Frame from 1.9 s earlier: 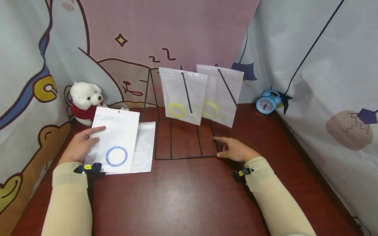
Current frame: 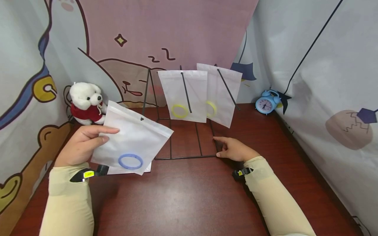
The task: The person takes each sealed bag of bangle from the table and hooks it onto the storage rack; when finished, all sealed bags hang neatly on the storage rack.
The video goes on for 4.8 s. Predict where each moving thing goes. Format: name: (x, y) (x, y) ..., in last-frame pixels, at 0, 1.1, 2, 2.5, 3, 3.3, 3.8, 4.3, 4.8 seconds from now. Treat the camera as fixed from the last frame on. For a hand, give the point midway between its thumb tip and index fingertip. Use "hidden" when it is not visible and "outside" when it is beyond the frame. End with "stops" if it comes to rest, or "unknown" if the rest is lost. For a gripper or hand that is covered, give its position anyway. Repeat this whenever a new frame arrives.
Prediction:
white sealed bag with blue bangle: (130, 139) (140, 124) (149, 121) (150, 123) (150, 119) (150, 116) (148, 105) (146, 102) (147, 100)
left hand: (118, 134) (129, 125) (143, 139) (145, 139) (143, 135) (140, 132) (138, 128) (137, 127) (130, 130)

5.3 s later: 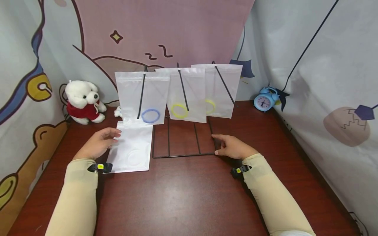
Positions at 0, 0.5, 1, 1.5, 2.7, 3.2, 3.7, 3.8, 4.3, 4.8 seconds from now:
white sealed bag with white bangle: (131, 146) (131, 146) (132, 145) (134, 145) (125, 144) (118, 140) (113, 131) (112, 129) (99, 122) (88, 118)
left hand: (123, 137) (122, 141) (123, 143) (123, 144) (119, 139) (114, 135) (105, 128) (102, 127) (89, 122) (78, 121)

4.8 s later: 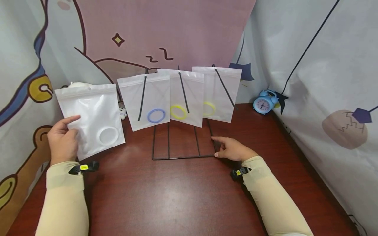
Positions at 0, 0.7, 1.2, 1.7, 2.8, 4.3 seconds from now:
white sealed bag with white bangle: (93, 120) (93, 123) (110, 130) (117, 138) (131, 140) (140, 122)
left hand: (79, 123) (81, 123) (98, 126) (107, 130) (120, 133) (127, 122)

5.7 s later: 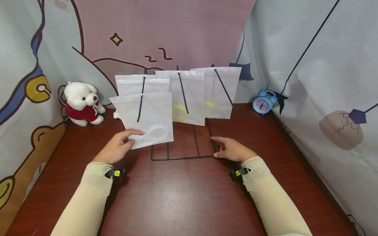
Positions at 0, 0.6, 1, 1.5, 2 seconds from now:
white sealed bag with white bangle: (146, 119) (144, 114) (143, 109) (144, 105) hidden
left hand: (143, 138) (140, 133) (137, 130) (135, 128) unknown

